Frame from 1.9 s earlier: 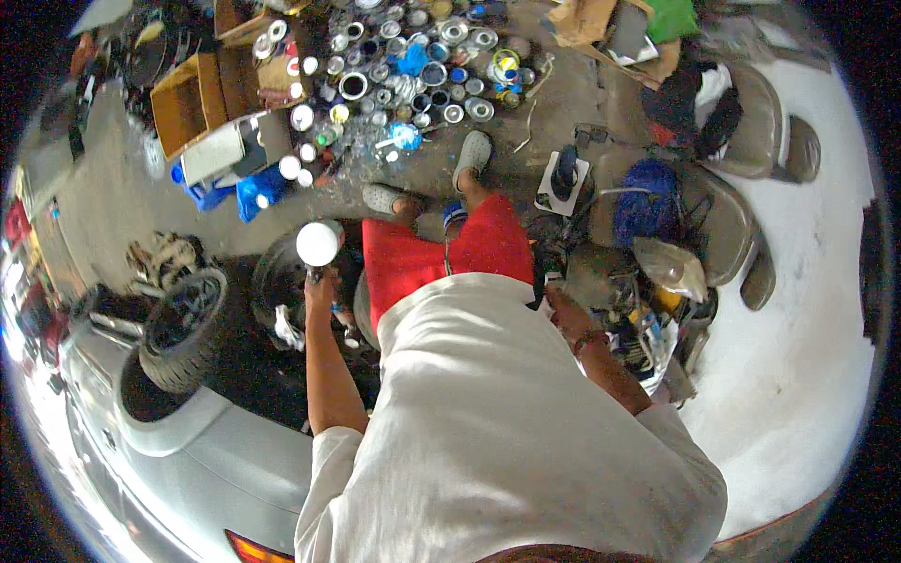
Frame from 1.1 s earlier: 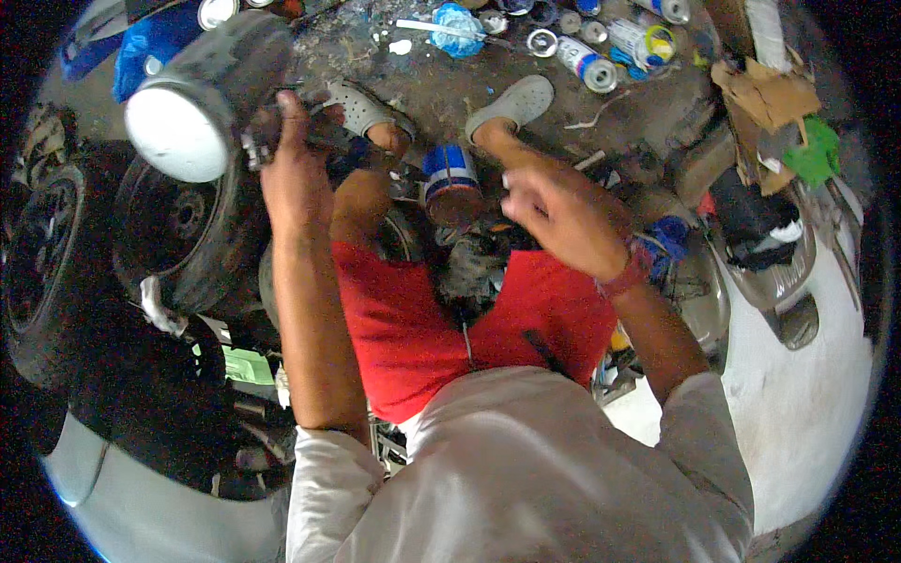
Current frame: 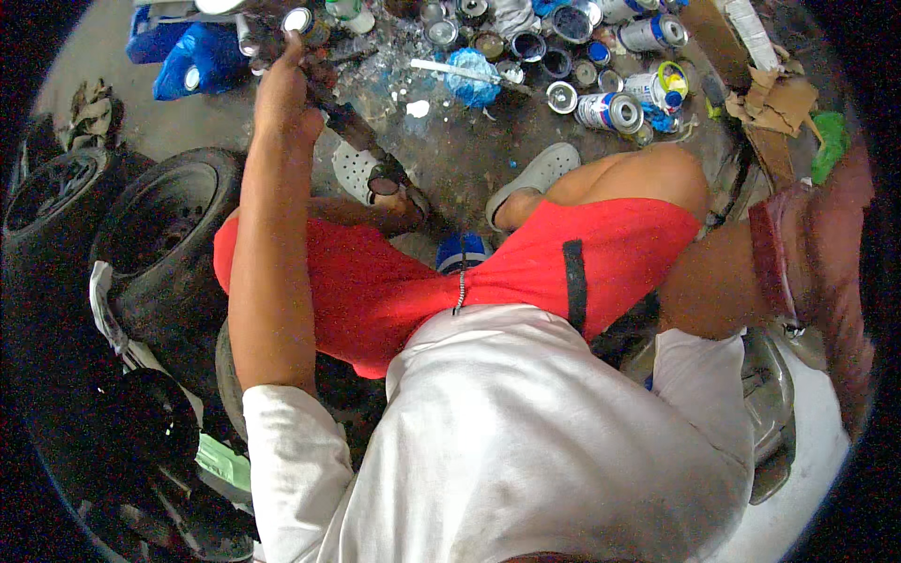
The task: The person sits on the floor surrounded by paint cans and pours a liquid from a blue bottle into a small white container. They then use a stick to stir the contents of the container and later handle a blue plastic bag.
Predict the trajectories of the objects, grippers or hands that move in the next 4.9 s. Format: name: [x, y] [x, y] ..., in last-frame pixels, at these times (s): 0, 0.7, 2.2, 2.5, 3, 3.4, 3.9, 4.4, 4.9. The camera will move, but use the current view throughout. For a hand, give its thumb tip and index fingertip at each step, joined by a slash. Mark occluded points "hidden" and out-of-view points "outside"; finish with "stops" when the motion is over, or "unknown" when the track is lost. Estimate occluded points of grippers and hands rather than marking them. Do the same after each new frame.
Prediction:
paint spray gun with cup: [275, 42] [365, 110] [406, 142] [405, 138] [387, 126] [381, 139] [371, 144] [371, 123] [373, 116]
white plastic spray cup lid: [218, 4] [356, 86] [416, 112] [420, 92] [617, 32] [602, 60] [594, 61] stops
left hand: [294, 32]/[312, 35] [374, 146]/[373, 144] [426, 145]/[405, 142] [422, 151]/[402, 148] [409, 143]/[382, 148] [406, 142]/[387, 158] [397, 152]/[387, 163] [387, 136]/[370, 147] [392, 137]/[367, 148]
right hand: [714, 10]/outside [656, 246]/[673, 142] [424, 138]/[419, 85] [425, 128]/[414, 101] [593, 15]/[640, 33] [584, 49]/[629, 69] [577, 58]/[620, 67] [513, 92]/[520, 77] [513, 99]/[517, 88]

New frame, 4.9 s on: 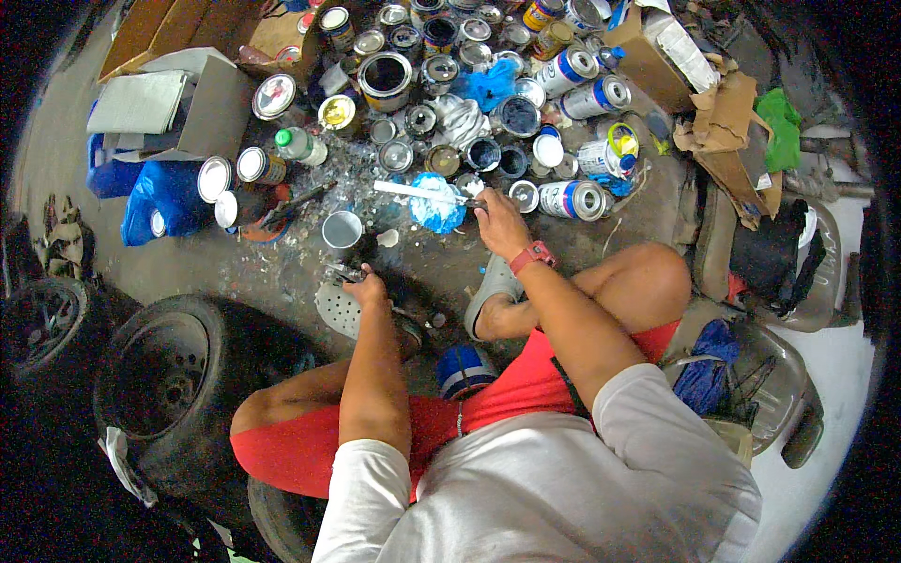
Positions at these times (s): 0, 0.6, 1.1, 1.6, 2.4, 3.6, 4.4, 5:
paint stirring stick: [429, 194] [480, 143] stops
paint-stained blue plastic bag: [436, 203] [436, 203] [436, 203] [436, 202] [424, 206] [492, 76] [485, 92] [488, 127]
left hand: [367, 263]/[344, 276] [305, 267]/[289, 261] [210, 406]/[220, 418] [200, 411]/[224, 417] [300, 484]/[254, 474] [290, 464]/[252, 463] [284, 463]/[248, 464] [285, 464]/[244, 463]
right hand: [478, 210]/[481, 198] [495, 182]/[510, 170] [445, 210]/[454, 212] [437, 205]/[442, 205] [408, 186]/[415, 187] [519, 48]/[519, 39] [506, 84]/[505, 78] [507, 119]/[508, 112]

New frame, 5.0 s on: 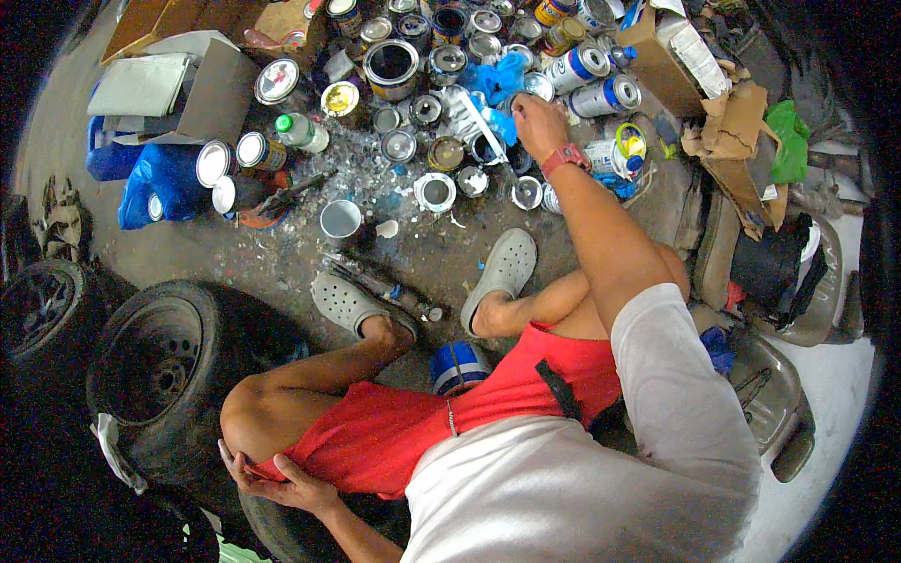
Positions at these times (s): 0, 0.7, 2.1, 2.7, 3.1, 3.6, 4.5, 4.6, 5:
paint-stained blue plastic bag: [496, 121] [513, 132] stops
small can of white paint: [527, 193] [527, 193] [492, 219] [433, 283] [443, 278] [432, 280] [461, 243] [472, 237] [494, 224]
small round metal can lid: [527, 191] [527, 191] [493, 215] [429, 276] [439, 272] [426, 274] [385, 237] [371, 227] [384, 239]
left hand: [274, 455]/[233, 452] [268, 453]/[231, 451] [262, 451]/[226, 450] [419, 336]/[437, 282] [434, 319]/[447, 269] [425, 315]/[437, 270] [402, 264]/[367, 221] [385, 252]/[352, 207] [377, 243]/[370, 206]
right hand: [515, 114]/[517, 108] [494, 181]/[499, 180] [476, 212]/[502, 222] [426, 306]/[444, 237] [439, 306]/[456, 248] [431, 305]/[443, 247] [454, 272]/[495, 222] [463, 265]/[511, 214] [477, 255]/[536, 205]

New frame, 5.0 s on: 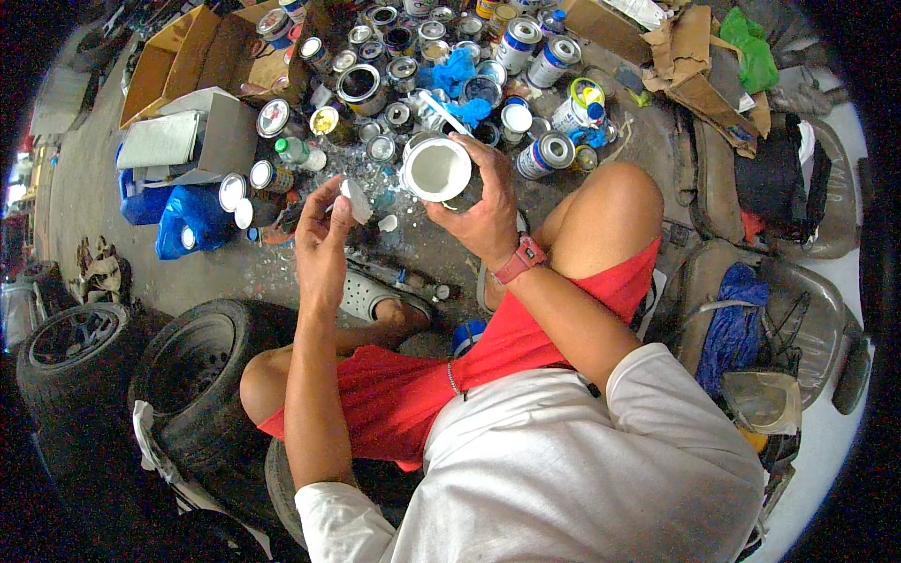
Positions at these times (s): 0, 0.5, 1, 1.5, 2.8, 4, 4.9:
small can of white paint: [439, 170] [418, 189] [419, 189] [427, 181] [446, 163] [445, 172] [378, 196]
small round metal can lid: [355, 200] [343, 198] [334, 198] [335, 200] [325, 167] [327, 126] [322, 121]
left hand: [344, 198]/[342, 179] [319, 194]/[331, 175] [327, 197]/[324, 174] [334, 196]/[328, 174] [309, 179]/[320, 166] [313, 139]/[325, 140] [389, 228]/[362, 172]
right hand: [431, 199]/[458, 139] [417, 222]/[433, 164] [431, 216]/[429, 160] [438, 204]/[438, 148] [435, 188]/[463, 140] [433, 198]/[459, 152] [392, 235]/[408, 153]

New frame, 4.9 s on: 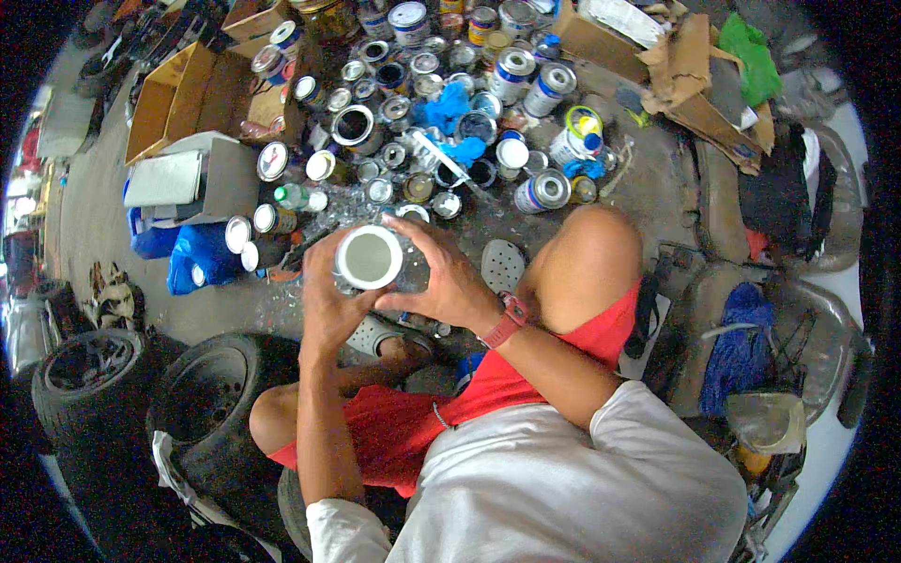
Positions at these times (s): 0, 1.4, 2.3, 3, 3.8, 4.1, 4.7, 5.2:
small can of white paint: [370, 259] [389, 223] [402, 228] stops
blue and white thinner can: [542, 191] [580, 165] [430, 220] [434, 218] [440, 217] [441, 216] [441, 216] [459, 175]
left hand: [384, 286]/[355, 234] [423, 249]/[374, 210] [420, 259]/[379, 211] [420, 260]/[378, 210] [424, 262]/[383, 211] [423, 260]/[382, 212] [424, 260]/[381, 211] [421, 257]/[373, 210]
right hand: [384, 300]/[395, 219] [576, 168]/[609, 134] [460, 247]/[413, 171] [462, 244]/[406, 174] [467, 236]/[409, 172] [468, 235]/[408, 172] [468, 236]/[410, 173] [464, 166]/[477, 90]

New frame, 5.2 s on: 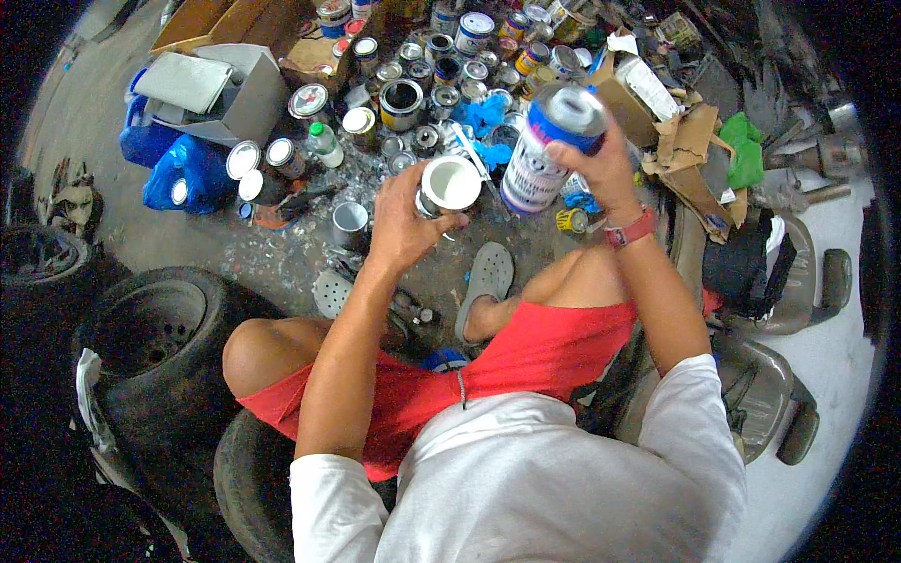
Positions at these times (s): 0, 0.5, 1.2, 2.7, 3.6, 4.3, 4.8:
paint stirring stick: [476, 158] [476, 158] [476, 158] [491, 117] [436, 153] [437, 162] [436, 163]
small can of white paint: [449, 186] [413, 177] [381, 172] [410, 177] [406, 195] stops
blue and white thinner can: [550, 149] [611, 176] [559, 213] [559, 213] hidden hidden hidden
left hand: [460, 222]/[430, 164] [430, 207]/[391, 162] [415, 192]/[374, 160] [426, 204]/[391, 164] [419, 220]/[391, 177] stops
right hand: [550, 146]/[568, 98] [608, 176]/[633, 151] [582, 195]/[605, 174] [544, 91]/[530, 95] [414, 163]/[424, 159] [420, 172]/[427, 163] [424, 175]/[428, 167]

